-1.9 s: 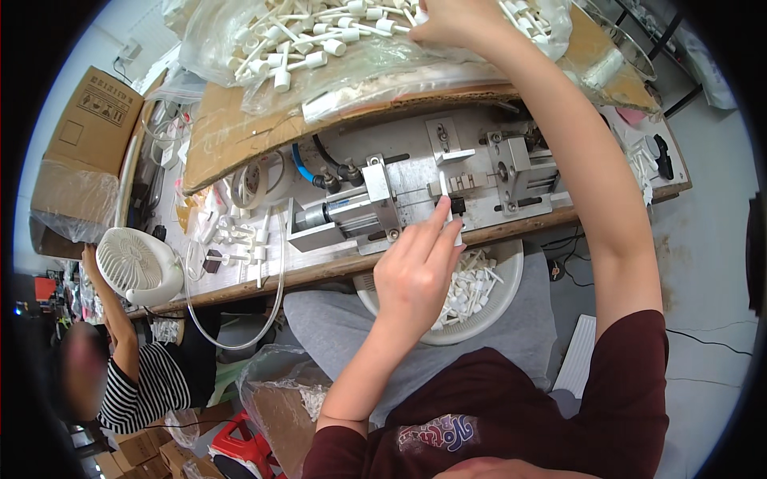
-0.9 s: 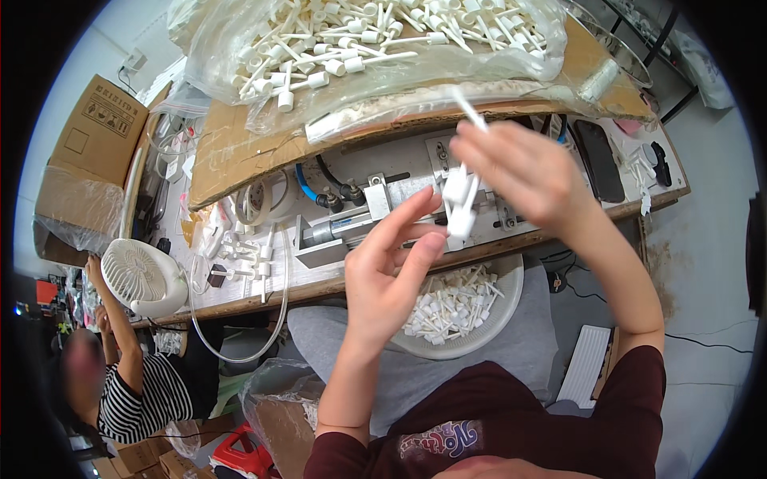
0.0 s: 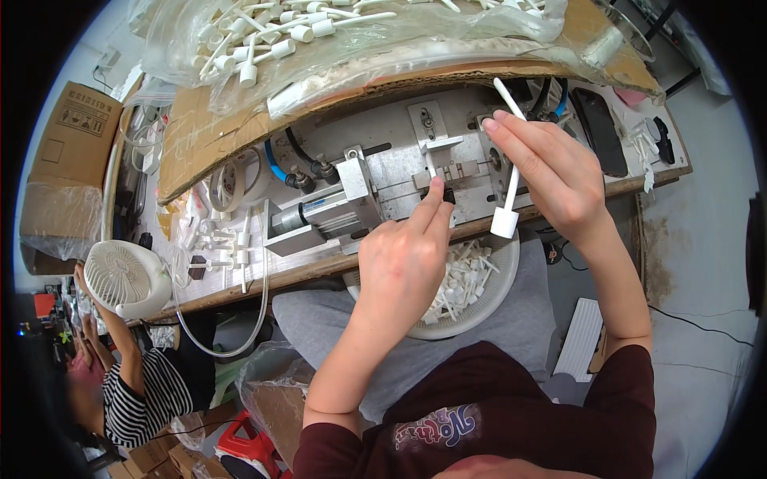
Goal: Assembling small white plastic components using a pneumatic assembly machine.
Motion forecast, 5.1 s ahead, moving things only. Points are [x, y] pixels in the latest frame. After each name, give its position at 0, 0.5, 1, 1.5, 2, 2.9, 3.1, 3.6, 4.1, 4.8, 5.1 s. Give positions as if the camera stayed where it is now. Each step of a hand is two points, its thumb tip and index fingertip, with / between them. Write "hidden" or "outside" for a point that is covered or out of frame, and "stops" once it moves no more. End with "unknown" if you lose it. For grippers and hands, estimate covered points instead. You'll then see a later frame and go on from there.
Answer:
white plastic capped applicator: [433, 175] [438, 201] hidden hidden hidden hidden hidden hidden hidden hidden hidden
white plastic capped applicator: [509, 204] [483, 236] [433, 177] [442, 201] hidden hidden hidden hidden hidden hidden hidden
white plastic capped applicator: [513, 105] [481, 133] [532, 135] [479, 198] [438, 190] [435, 200] hidden hidden hidden hidden hidden
white plastic capped applicator: hidden hidden hidden hidden [340, 27] [380, 210] [411, 240] [444, 240] [437, 197] [434, 174] [440, 200]
white plastic capped applicator: hidden hidden hidden hidden hidden hidden hidden hidden hidden outside [489, 5]
left hand: [444, 231]/[444, 211] [476, 272]/[484, 239] [443, 229]/[446, 206] [371, 89]/[368, 64] [343, 35]/[345, 11] [399, 261]/[387, 229] [427, 286]/[417, 258] [451, 284]/[448, 258] [447, 241]/[445, 217] [445, 230]/[444, 207] [452, 216]/[435, 176]
right hand: [516, 167]/[495, 120] [490, 194]/[464, 152] [514, 178]/[514, 124] [488, 239]/[487, 216] [458, 245]/[449, 223] [334, 21]/outside [282, 15]/outside [340, 21]/outside [417, 25]/[407, 1] outside outside

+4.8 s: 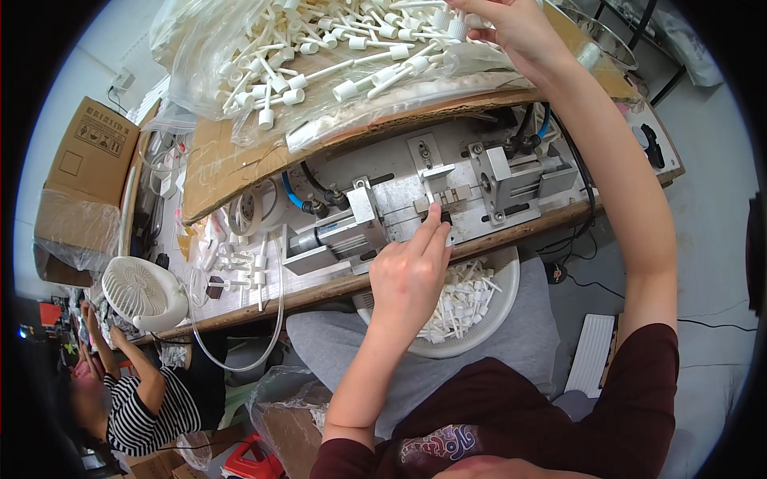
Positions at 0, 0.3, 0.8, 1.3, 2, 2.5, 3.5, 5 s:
white plastic capped applicator: [433, 200] [436, 221] hidden hidden hidden hidden hidden hidden
white plastic capped applicator: [445, 17] [451, 27] [467, 227] [444, 247] [432, 202] [437, 220] hidden hidden
white plastic capped applicator: hidden hidden [444, 231] [477, 232] [517, 229] [482, 230] [431, 202] hidden
white plastic capped applicator: [459, 24] [468, 45] [476, 245] [496, 247] [528, 238] [490, 278] [505, 245] [430, 209]
left hand: [444, 250]/[442, 229] [448, 235]/[431, 201] [461, 285]/[445, 250] [458, 295]/[445, 266] [446, 248]/[441, 232] [483, 284]/[471, 245] [442, 253]/[443, 232] [444, 228]/[426, 199]
right hand: outside/[443, 2] [474, 16]/[455, 10] [468, 233]/[445, 228] [495, 238]/[480, 217] [523, 239]/[529, 208] [485, 268]/[478, 245] [507, 238]/[499, 224] [500, 235]/[507, 217]

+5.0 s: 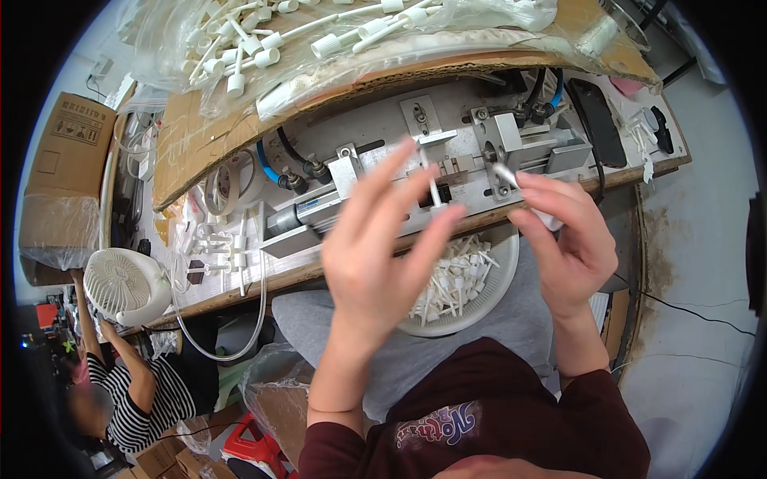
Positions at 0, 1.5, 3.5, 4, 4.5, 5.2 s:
white plastic capped applicator: hidden hidden [403, 203] [241, 274] [257, 268] [242, 267]
white plastic capped applicator: hidden hidden [489, 217] [484, 221] [497, 229] [492, 239]
white plastic capped applicator: hidden hidden [522, 185] [513, 192] [525, 202] [521, 209]
left hand: [446, 205]/[426, 170] [435, 245]/[435, 214] [409, 255]/[389, 215] [255, 271]/[243, 262] [264, 260]/[257, 253] [247, 262]/[231, 257]
right hand: [510, 216]/[521, 196] [405, 15]/outside [489, 187]/[486, 183] [488, 190]/[484, 188] [503, 199]/[498, 197] [498, 207]/[494, 203]

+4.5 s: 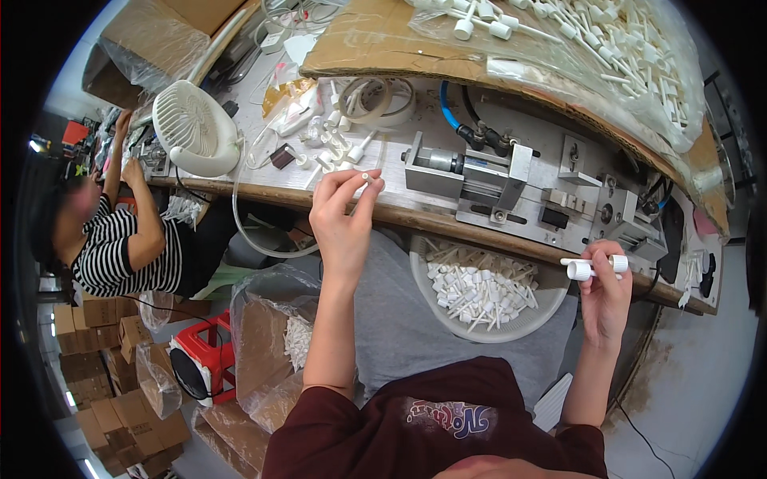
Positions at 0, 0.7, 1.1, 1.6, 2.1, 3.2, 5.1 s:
white plastic capped applicator: [362, 187] [342, 178] stops
white plastic capped applicator: [581, 271] [575, 276] [567, 273] [551, 235] [559, 201] hidden hidden
white plastic capped applicator: [611, 262] [606, 266] [589, 268] [623, 259] [636, 251] [562, 198] hidden
white plastic capped applicator: hidden hidden hidden hidden hidden [549, 30] [524, 272]
left hand: [373, 184]/[370, 174] [350, 176]/[337, 163] [528, 296]/[550, 269] [541, 278]/[551, 249] [546, 248]/[558, 227] [529, 34]/[527, 21] [513, 316]/[515, 296]
right hand: [599, 251]/[593, 247] [593, 254]/[589, 250] [567, 257]/[563, 254] [618, 255]/[615, 237] [640, 279]/[641, 232] [559, 250]/[562, 247] [596, 27]/[604, 13]

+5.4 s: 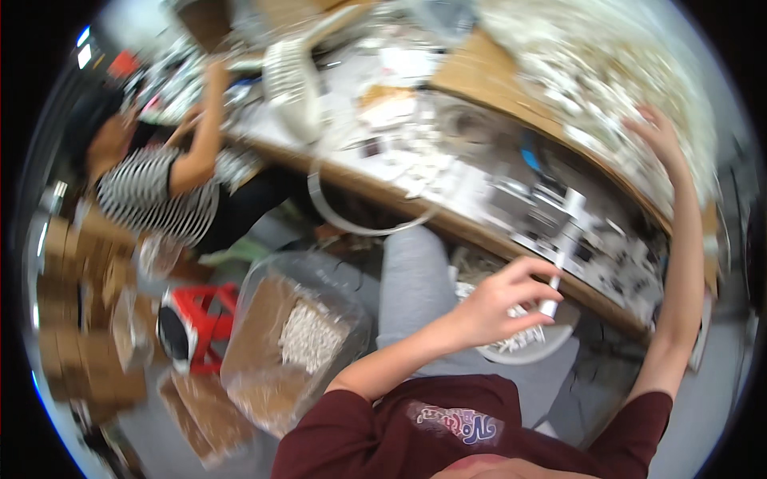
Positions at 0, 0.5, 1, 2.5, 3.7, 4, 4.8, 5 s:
white plastic capped applicator: [558, 263] [583, 257] [592, 241] hidden hidden hidden hidden hidden
white plastic capped applicator: hidden [650, 177] [642, 177] [586, 243] hidden hidden hidden hidden
white plastic capped applicator: hidden hidden hidden [617, 129] [594, 244] [589, 244] hidden hidden
white plastic capped applicator: hidden hidden hidden hidden hidden [644, 160] [591, 260] [589, 247]
left hand: [546, 320]/[557, 298] [570, 287]/[585, 269] [571, 278]/[583, 265] [610, 127]/[613, 121] [581, 270]/[597, 253] [571, 278]/[585, 266] [576, 287]/[590, 272] [572, 279]/[582, 267]
right hand: [627, 122]/[637, 106] [662, 182]/[665, 174] [650, 187]/[656, 183] [576, 285]/[583, 266] [630, 158]/[629, 155] [649, 179]/[650, 169] [623, 275]/[615, 269] [619, 280]/[611, 277]

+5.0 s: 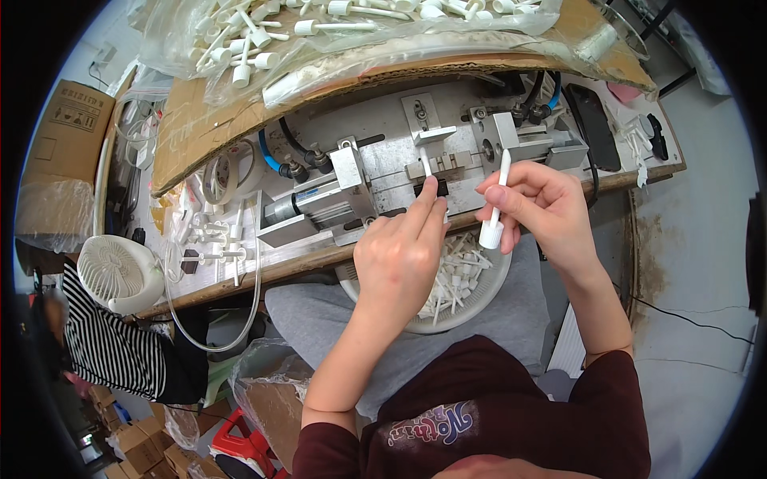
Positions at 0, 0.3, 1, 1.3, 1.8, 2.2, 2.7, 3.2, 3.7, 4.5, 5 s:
white plastic capped applicator: [497, 202] [503, 207] [429, 179] [425, 163] [426, 162] hidden hidden hidden hidden hidden hidden
white plastic capped applicator: hidden hidden hidden hidden outside [460, 155] [438, 206] [427, 181] [426, 162] hidden hidden
white plastic capped applicator: hidden hidden hidden hidden hidden [510, 187] [480, 223] [507, 206] [507, 207] [427, 164] [439, 200]
white plastic capped applicator: hidden hidden hidden hidden hidden [489, 219] hidden hidden hidden hidden [479, 265]
left hand: [437, 225]/[436, 203] [438, 222]/[440, 196] [437, 228]/[439, 203] [437, 220]/[439, 196] [437, 220]/[436, 197] [468, 240]/[454, 188] [454, 231]/[446, 198] [431, 219]/[436, 199] [437, 216]/[435, 196] [440, 216]/[438, 195] [436, 212]/[436, 191]
right hand: [490, 191]/[479, 190] [491, 190]/[494, 197] [495, 6]/outside [482, 20]/[467, 3] [511, 5]/outside [473, 179]/[467, 156] [470, 229]/[431, 205] [512, 196]/[498, 188] [508, 197]/[501, 192] [500, 217]/[488, 210] [488, 276]/[488, 269]

